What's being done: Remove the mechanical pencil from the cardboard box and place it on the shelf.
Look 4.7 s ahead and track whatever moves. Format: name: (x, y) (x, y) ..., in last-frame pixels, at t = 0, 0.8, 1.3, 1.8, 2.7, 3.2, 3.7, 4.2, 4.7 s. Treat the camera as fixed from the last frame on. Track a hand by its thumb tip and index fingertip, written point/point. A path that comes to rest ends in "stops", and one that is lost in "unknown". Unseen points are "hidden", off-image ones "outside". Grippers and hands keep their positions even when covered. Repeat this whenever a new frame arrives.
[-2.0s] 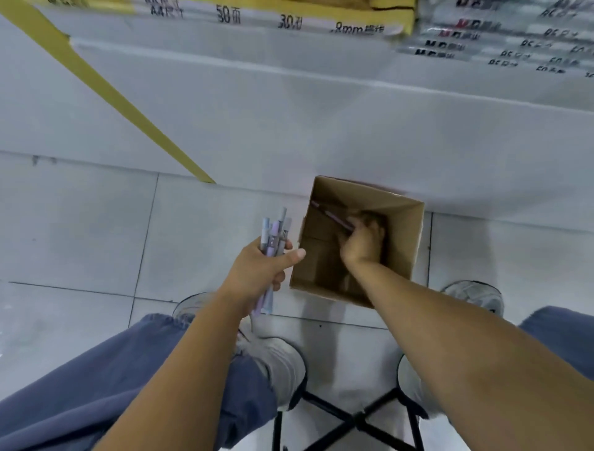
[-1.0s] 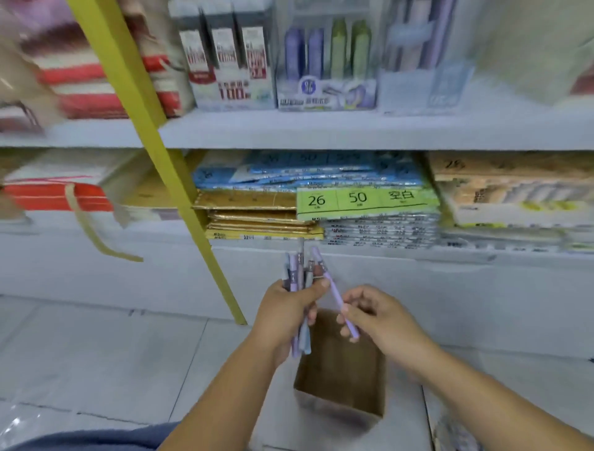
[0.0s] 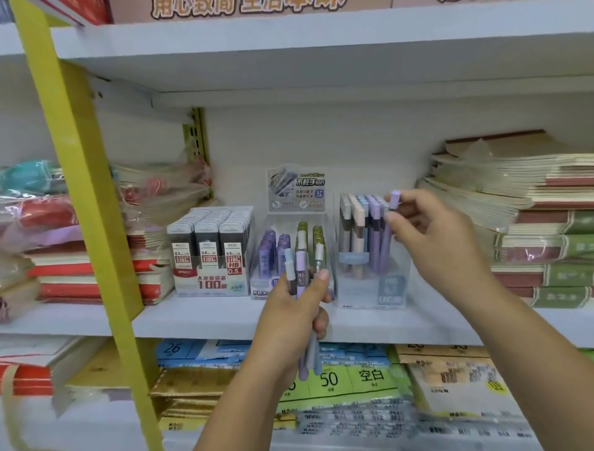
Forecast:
bunch of pastel mechanical pencils: (305, 312) (315, 311) (324, 315) (310, 311) (311, 317) (318, 313) (313, 311) (311, 314) (307, 316)
gray mechanical pencil: hidden hidden (354, 288) (401, 210) (401, 234) hidden hidden hidden hidden
blue mechanical pencil: hidden hidden hidden hidden hidden (332, 308) (408, 209) (381, 239) (369, 239)
left hand: (324, 268)/(322, 283) (340, 269)/(343, 287) (356, 277)/(360, 298) (337, 265)/(339, 289) (337, 274)/(349, 273) (348, 275)/(358, 269) (346, 270)/(352, 283) (340, 277)/(347, 287) (336, 276)/(339, 290)
right hand: (387, 211)/(384, 199) (389, 217)/(384, 198) (372, 223)/(362, 221) (420, 182)/(441, 156) (400, 212)/(406, 192) (389, 217)/(382, 207) (454, 155)/(446, 156) (381, 211)/(381, 204) (382, 220)/(375, 199)

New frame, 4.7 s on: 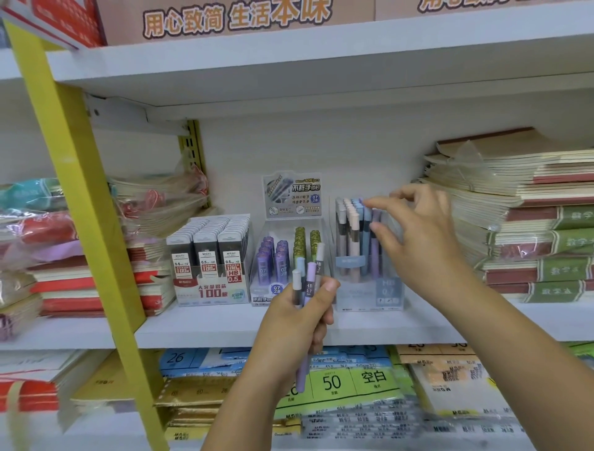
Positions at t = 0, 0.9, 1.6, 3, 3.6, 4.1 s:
pinkish gray mechanical pencil: hidden (399, 212) (398, 235) hidden hidden hidden
purple mechanical pencil: hidden (309, 327) (319, 329) (308, 317) (371, 224) (384, 240)
left hand: (333, 280)/(337, 293) (339, 289)/(341, 296) (336, 290)/(342, 299) (318, 290)/(332, 271) (331, 287)/(350, 282) (329, 288)/(345, 283)
right hand: (376, 223)/(369, 202) (435, 160)/(432, 146) (397, 201)/(398, 192) (349, 229)/(343, 207) (391, 183)/(403, 160) (382, 210)/(383, 198)

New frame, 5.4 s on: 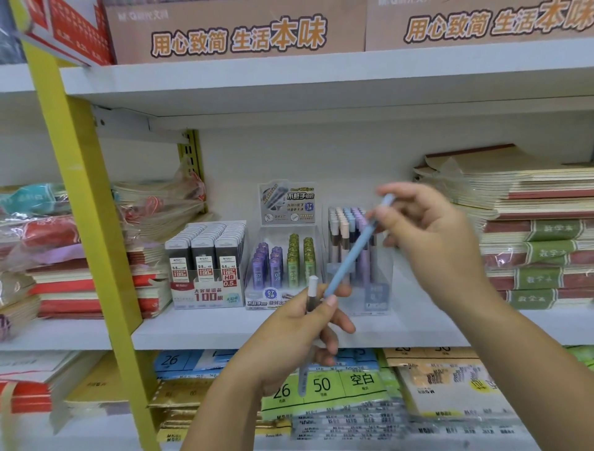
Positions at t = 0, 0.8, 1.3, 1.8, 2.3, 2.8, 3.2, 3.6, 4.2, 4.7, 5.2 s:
gray mechanical pencil: (307, 335) (308, 320) (318, 314) (331, 274) (401, 221) (385, 243) (378, 253) (372, 249) stops
left hand: (339, 297)/(355, 293) (321, 308)/(331, 281) (345, 311)/(338, 277) (343, 283)/(344, 265) (344, 292)/(337, 246) (344, 295)/(336, 249) (347, 297)/(338, 249) (349, 303)/(338, 255) (321, 288)/(304, 237) (279, 275)/(268, 225) (226, 268)/(218, 225)
right hand: (377, 208)/(377, 190) (353, 232)/(357, 218) (350, 230)/(344, 222) (350, 238)/(349, 231) (418, 187)/(422, 177) (384, 216)/(390, 205) (379, 225)/(375, 220) (368, 268)/(383, 231) (350, 254)/(359, 205) (305, 250)/(307, 212) (260, 279)/(267, 246)

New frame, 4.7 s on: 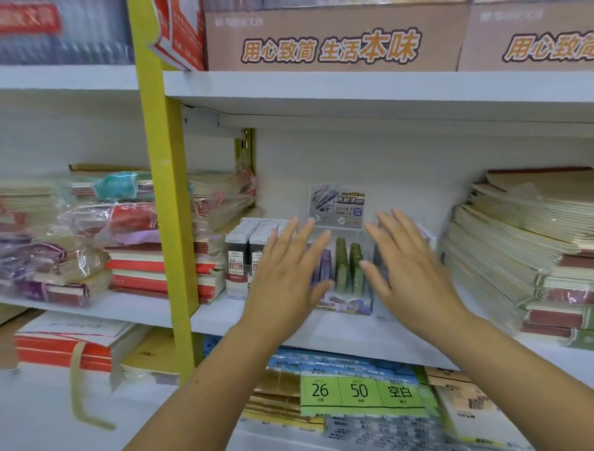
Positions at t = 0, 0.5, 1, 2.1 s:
left hand: (330, 281)/(324, 230) (278, 266)/(273, 224) (282, 308)/(282, 260) outside
right hand: (361, 261)/(365, 222) (309, 281)/(317, 249) (331, 335)/(327, 297) outside

